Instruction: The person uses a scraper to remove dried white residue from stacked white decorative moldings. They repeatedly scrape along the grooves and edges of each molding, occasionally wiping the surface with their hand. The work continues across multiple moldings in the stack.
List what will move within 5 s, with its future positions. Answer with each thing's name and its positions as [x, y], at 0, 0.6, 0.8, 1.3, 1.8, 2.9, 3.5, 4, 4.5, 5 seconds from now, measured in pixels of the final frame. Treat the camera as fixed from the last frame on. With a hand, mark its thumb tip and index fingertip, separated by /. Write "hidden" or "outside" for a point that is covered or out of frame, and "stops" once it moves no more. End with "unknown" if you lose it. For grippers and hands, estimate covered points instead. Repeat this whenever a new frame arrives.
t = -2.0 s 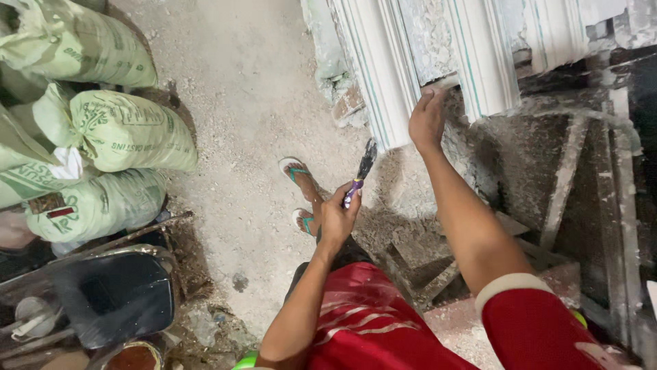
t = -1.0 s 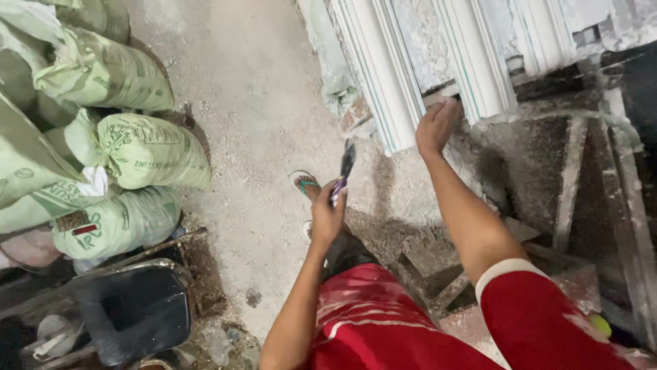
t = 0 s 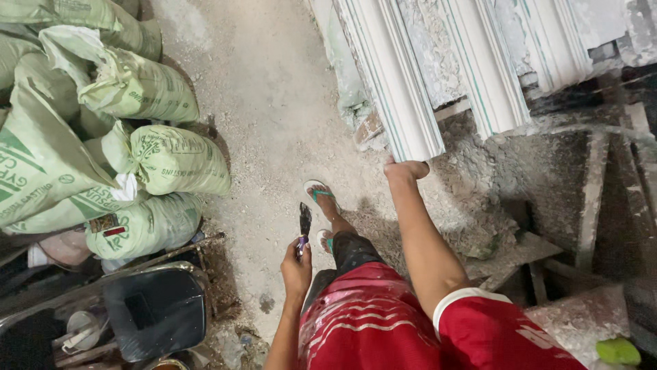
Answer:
purple-handled metal scraper: [304, 229] [323, 220] [356, 191] [380, 150] [365, 95] outside outside outside outside outside
left hand: [305, 243]/[300, 237] [326, 239]/[318, 222] [358, 217]/[351, 192] [376, 181]/[378, 159] [359, 128]/[364, 107] outside outside outside outside outside
right hand: [432, 160]/[418, 164] [456, 201]/[459, 202] [476, 159]/[475, 173] [424, 117]/[416, 101] [425, 115]/[417, 104] [428, 114]/[422, 103] [424, 86]/[420, 75] outside stops

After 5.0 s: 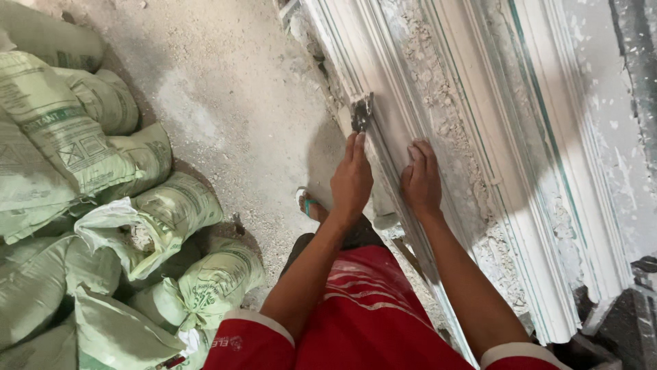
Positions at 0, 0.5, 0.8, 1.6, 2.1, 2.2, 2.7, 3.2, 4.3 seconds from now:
purple-handled metal scraper: [360, 121] [330, 57] outside outside outside outside outside outside outside
left hand: [360, 160]/[360, 133] [334, 95]/[332, 70] outside outside outside outside outside outside outside
right hand: [415, 162]/[410, 144] [412, 161]/[410, 143] [411, 160]/[408, 145] outside outside outside outside outside outside

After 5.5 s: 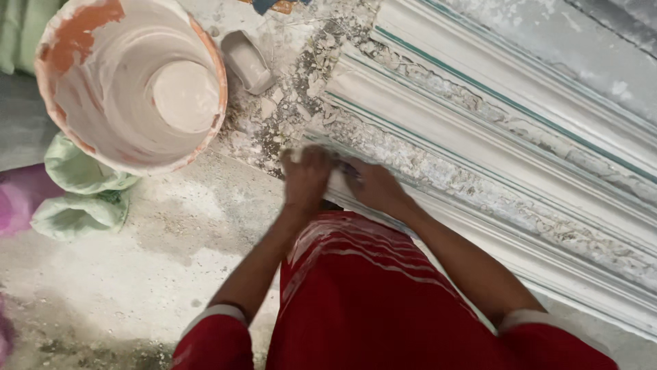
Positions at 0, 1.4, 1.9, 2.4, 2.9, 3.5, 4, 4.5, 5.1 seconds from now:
purple-handled metal scraper: [342, 164] [344, 152] [473, 210] [436, 204] [467, 212] [543, 251] [621, 295] [578, 260] outside
left hand: [322, 161]/[329, 156] [321, 154]/[338, 144] [454, 208]/[458, 212] [408, 199]/[435, 204] [457, 214]/[454, 207] [528, 252]/[538, 252] [595, 285]/[617, 293] [571, 266]/[573, 259] outside
right hand: [345, 180]/[342, 165] [495, 256]/[539, 265] [496, 255]/[536, 274] [497, 253]/[538, 275] [527, 291]/[566, 306] [559, 290]/[597, 309] [564, 291]/[594, 309] [569, 292]/[593, 304] [650, 346]/[642, 333]

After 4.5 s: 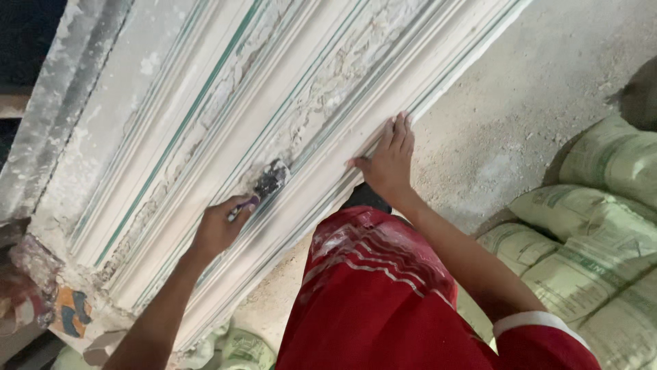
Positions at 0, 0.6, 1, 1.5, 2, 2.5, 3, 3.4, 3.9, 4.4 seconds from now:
purple-handled metal scraper: [260, 191] [403, 21] [362, 105] outside outside outside outside outside outside outside
left hand: [253, 211]/[253, 201] [387, 48]/outside [341, 132]/[356, 119] outside outside outside outside outside outside outside
right hand: [343, 164]/[390, 118] [441, 86]/[440, 73] outside outside outside outside outside outside outside outside

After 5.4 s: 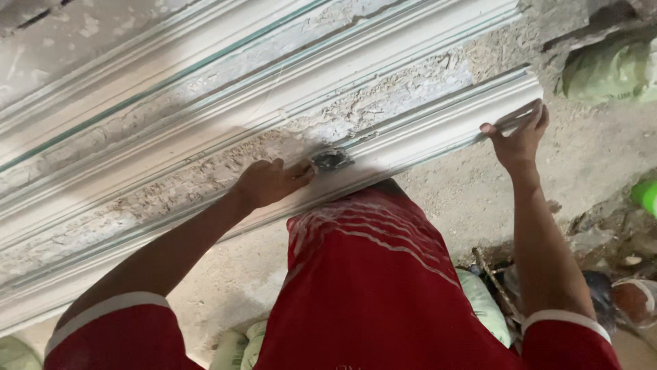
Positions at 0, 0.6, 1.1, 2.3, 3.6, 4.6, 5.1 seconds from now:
purple-handled metal scraper: [320, 162] [364, 147] [384, 139] [376, 143] [427, 119] [527, 66] [360, 169]
left hand: [286, 177]/[312, 173] [342, 157]/[348, 153] [363, 148]/[371, 144] [349, 152]/[362, 149] [409, 128]/[430, 118] [515, 78]/[524, 69] [360, 199]/[352, 182]
right hand: [481, 128]/[541, 101] [485, 128]/[545, 101] [480, 126]/[542, 100] [478, 129]/[540, 103] [477, 125]/[535, 102] [476, 128]/[534, 102] [469, 146]/[466, 141]

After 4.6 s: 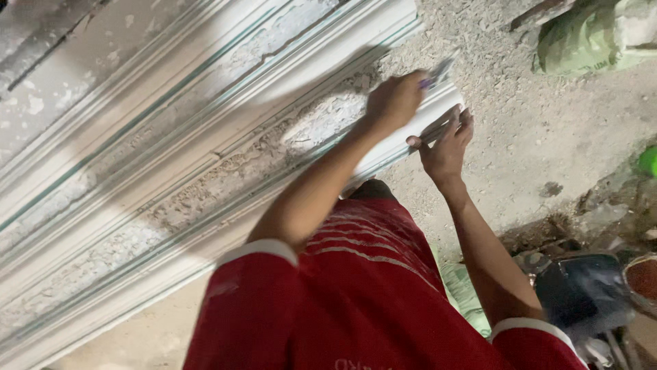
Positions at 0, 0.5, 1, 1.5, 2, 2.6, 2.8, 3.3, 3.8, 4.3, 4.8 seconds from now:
purple-handled metal scraper: [432, 78] [282, 205] [202, 325] outside outside outside outside outside outside outside outside
left hand: [423, 92]/[432, 81] [285, 233]/[279, 217] [217, 336]/[206, 336] outside outside outside outside outside outside outside outside
right hand: [406, 141]/[458, 107] [386, 166]/[384, 161] [225, 273]/[221, 277] outside outside outside outside outside outside outside outside

